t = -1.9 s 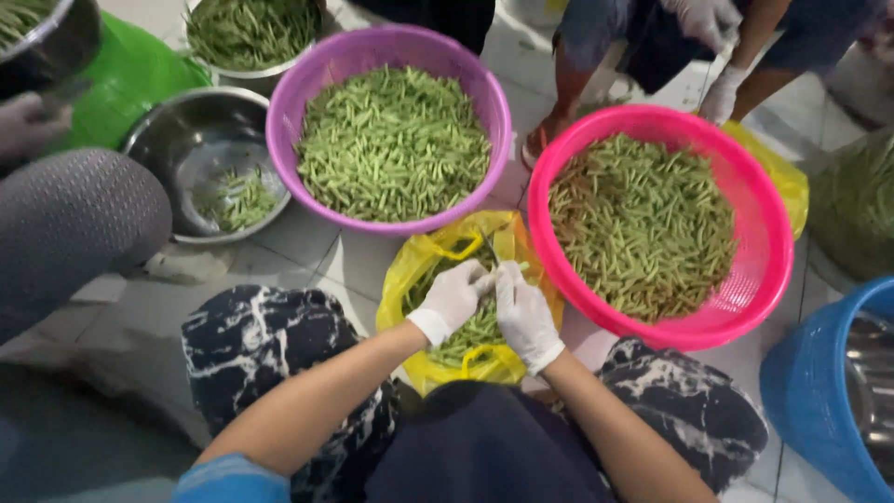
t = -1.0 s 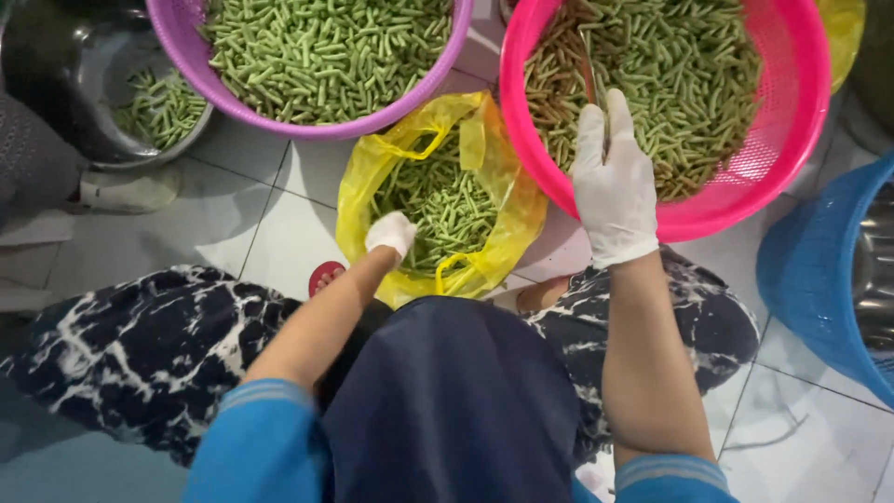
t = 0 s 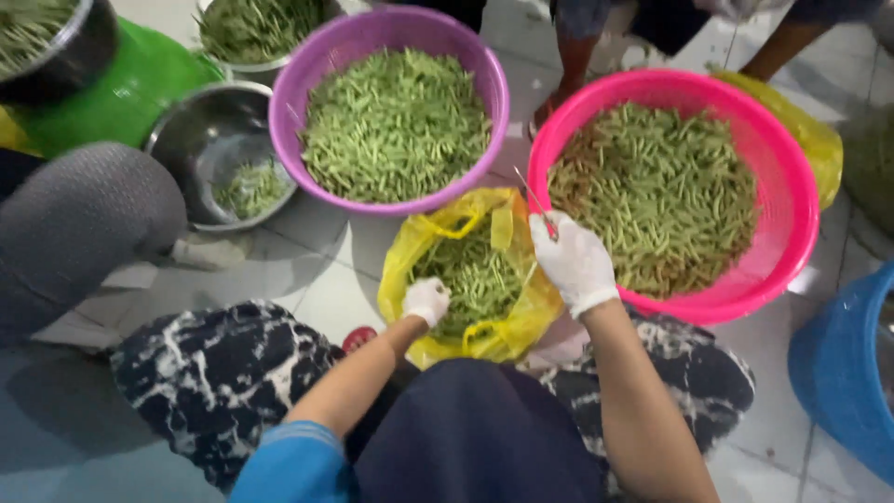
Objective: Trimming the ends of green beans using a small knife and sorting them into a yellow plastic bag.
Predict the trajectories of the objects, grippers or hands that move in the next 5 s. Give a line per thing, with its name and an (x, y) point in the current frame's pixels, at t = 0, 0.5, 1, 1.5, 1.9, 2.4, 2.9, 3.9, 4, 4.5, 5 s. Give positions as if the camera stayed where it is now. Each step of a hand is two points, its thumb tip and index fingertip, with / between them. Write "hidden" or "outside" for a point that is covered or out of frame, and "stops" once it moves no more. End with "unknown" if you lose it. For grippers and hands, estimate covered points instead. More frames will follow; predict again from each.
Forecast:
small knife with pink handle: (545, 219) (497, 237) (504, 223) (507, 246) (522, 235) (500, 234) (500, 238) (500, 244) (504, 235) (480, 227) (490, 260)
green bean: (441, 289) (472, 251) (481, 237) (478, 235) (475, 247) (480, 232) (467, 233) (449, 229) (450, 229) (460, 231) (473, 260)
left hand: (448, 292)/(446, 293) (475, 260)/(478, 257) (487, 239)/(484, 237) (486, 246)/(475, 225) (480, 260)/(475, 241) (474, 251)/(474, 239) (471, 253)/(477, 239) (458, 237)/(459, 220) (457, 235)/(452, 209) (451, 232)/(451, 235) (460, 250)/(466, 245)
right hand: (532, 218)/(539, 221) (473, 249)/(478, 234) (507, 222)/(497, 192) (506, 210)/(493, 221) (483, 231)/(485, 224) (492, 244)/(501, 195) (490, 236)/(480, 213) (466, 234)/(471, 239) (466, 233)/(471, 234) (481, 223)/(479, 225) (488, 219)/(476, 251)

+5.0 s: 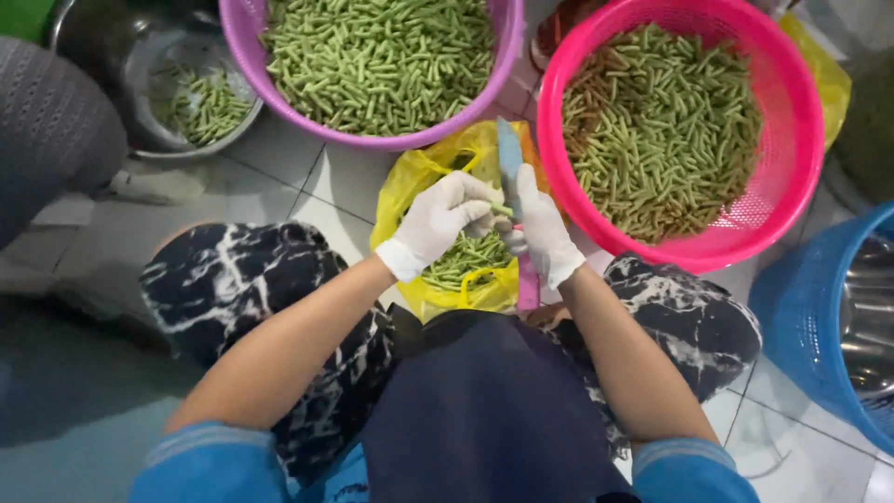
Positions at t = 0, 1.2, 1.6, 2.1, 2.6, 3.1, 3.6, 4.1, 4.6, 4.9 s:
small knife with pink handle: (517, 210) (624, 156) (538, 173) (559, 169) (536, 197) (530, 191) (576, 172) (527, 186) (543, 186) (573, 169)
few green beans: hidden (433, 197) (457, 223) (511, 178) (509, 190) (408, 144) (517, 183) (503, 199) (507, 205) (514, 197)
left hand: (487, 199)/(493, 193) (436, 211)/(427, 214) (465, 235)/(463, 215) (503, 198)/(499, 182) (493, 196)/(493, 197) (409, 105)/(421, 101) (503, 202)/(500, 210) (503, 206)/(505, 214) (504, 214)/(506, 163) (504, 212)/(512, 199)
right hand: (520, 164)/(498, 198) (585, 159)/(593, 152) (503, 178)/(505, 179) (565, 169)/(546, 128) (545, 173)/(515, 190) (535, 184)/(527, 200) (545, 167)/(546, 163) (530, 180)/(516, 181) (505, 189)/(510, 189) (535, 169)/(542, 175)

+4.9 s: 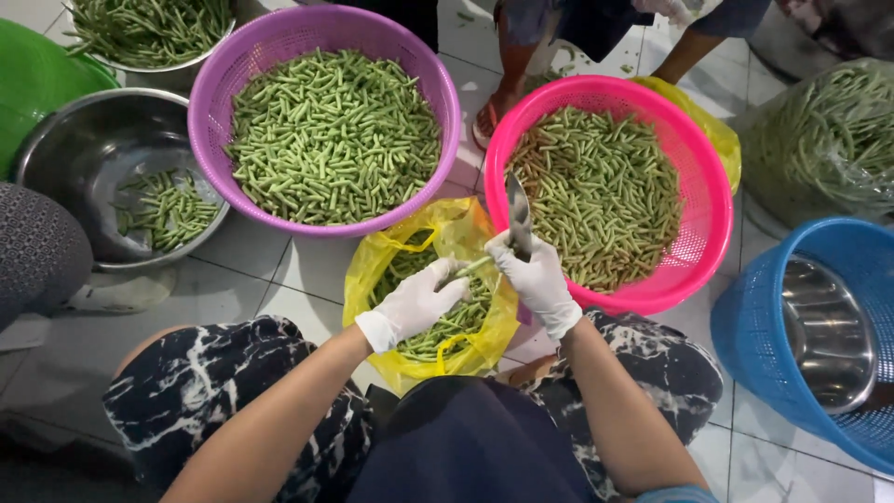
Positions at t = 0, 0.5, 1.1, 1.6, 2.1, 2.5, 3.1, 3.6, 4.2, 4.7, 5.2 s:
small knife with pink handle: (520, 238) (596, 216) (519, 241) (497, 250) (493, 241) (457, 257) (506, 263) (627, 204) (601, 216) (496, 255) (508, 255)
few green beans: (472, 267) (452, 234) (467, 258) (461, 259) (453, 238) (448, 268) (453, 276) hidden hidden hidden hidden
few green beans: hidden hidden hidden hidden hidden hidden hidden hidden (400, 272) (439, 279) (465, 273)
left hand: (464, 282)/(471, 269) (442, 248)/(456, 261) (455, 271)/(466, 264) (456, 279)/(461, 268) (436, 267)/(449, 269) (448, 276)/(453, 263) (447, 284)/(450, 277) (391, 313)/(378, 310) (407, 278)/(403, 275) (436, 288)/(439, 274) (460, 290)/(455, 271)
right hand: (487, 241)/(494, 246) (576, 206)/(541, 210) (478, 241)/(491, 215) (453, 252)/(488, 196) (481, 244)/(476, 220) (459, 262)/(456, 248) (521, 219)/(467, 250) (640, 191)/(647, 173) (600, 216)/(587, 209) (463, 263)/(468, 248) (499, 252)/(480, 266)

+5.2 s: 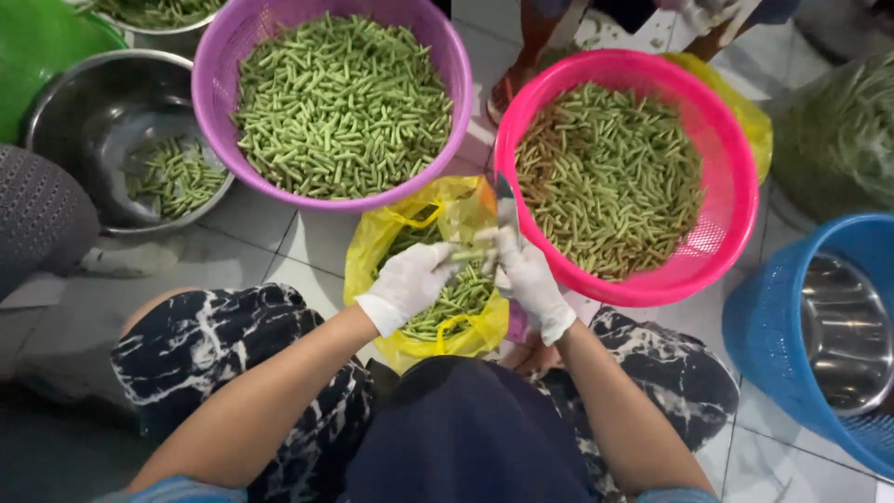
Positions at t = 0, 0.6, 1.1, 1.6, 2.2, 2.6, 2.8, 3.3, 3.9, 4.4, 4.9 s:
small knife with pink handle: (510, 238) (475, 257) (470, 262) (474, 278) (534, 254) (482, 255) (505, 243) (468, 252) (487, 244) (473, 248) (587, 170)
few green beans: (465, 254) (447, 261) (452, 263) (448, 263) (331, 208) (444, 269) (463, 268) (459, 267) (460, 262) (471, 248) hidden
left hand: (460, 271)/(456, 252) (456, 271)/(452, 252) (449, 277)/(444, 279) (431, 279)/(442, 270) (342, 204)/(348, 206) (452, 273)/(448, 264) (469, 283)/(462, 261) (464, 276)/(469, 273) (463, 271)/(467, 231) (452, 266)/(456, 272) (414, 285)/(424, 282)
right hand: (500, 234)/(481, 247) (478, 244)/(462, 250) (472, 247)/(454, 272) (477, 237)/(457, 268) (541, 228)/(509, 247) (451, 253)/(460, 236) (468, 242)/(473, 243) (463, 248)/(469, 241) (467, 251)/(473, 250) (473, 254)/(463, 221) (589, 180)/(600, 156)

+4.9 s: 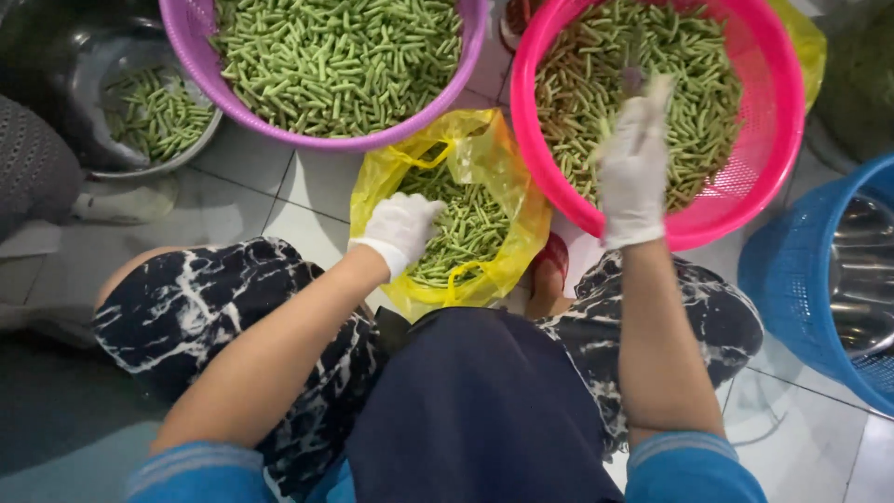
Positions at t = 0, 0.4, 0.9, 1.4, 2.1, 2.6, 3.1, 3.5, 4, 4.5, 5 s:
small knife with pink handle: (631, 91) (613, 121) (579, 121) (547, 156) (531, 165) (491, 169) (500, 211) (504, 182) (527, 167) (487, 196) (540, 187)
long green bean: hidden hidden (413, 229) (470, 186) (478, 178) (476, 177) (473, 166) (356, 150) (478, 189) (492, 188) (494, 193)
left hand: (426, 226)/(437, 223) (420, 250)/(415, 244) (381, 224)/(385, 229) (432, 204)/(434, 197) (483, 187)/(476, 173) (471, 197)/(458, 189) (479, 177)/(468, 170) (324, 76)/(350, 73) (471, 208)/(469, 197) stops
right hand: (635, 103)/(645, 74) (616, 133)/(613, 111) (586, 135)/(580, 127) (520, 155)/(522, 164) (487, 170)/(495, 156) (503, 177)/(488, 150) (513, 165)/(480, 199) (503, 177)/(496, 198) (502, 163)/(494, 159) (482, 198)/(479, 176) (557, 141)/(499, 173)

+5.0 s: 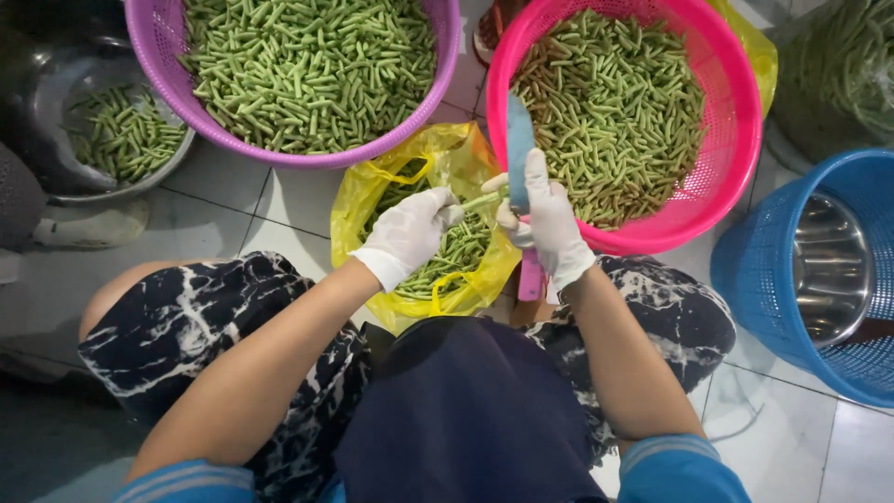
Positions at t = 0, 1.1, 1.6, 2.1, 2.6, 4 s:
small knife with pink handle: (522, 196) hidden (457, 188) (509, 187) (555, 169) hidden
long green bean: (478, 203) (416, 141) (455, 200) (470, 190) (457, 186) hidden
left hand: (453, 213)/(456, 211) (406, 152)/(433, 169) (449, 186)/(452, 209) (459, 200)/(455, 213) (447, 193)/(448, 212) (437, 191)/(447, 179)
right hand: (537, 151)/(482, 183) (430, 264)/(430, 253) (465, 200)/(455, 174) (483, 196)/(481, 186) (516, 159)/(533, 145) (467, 222)/(447, 184)

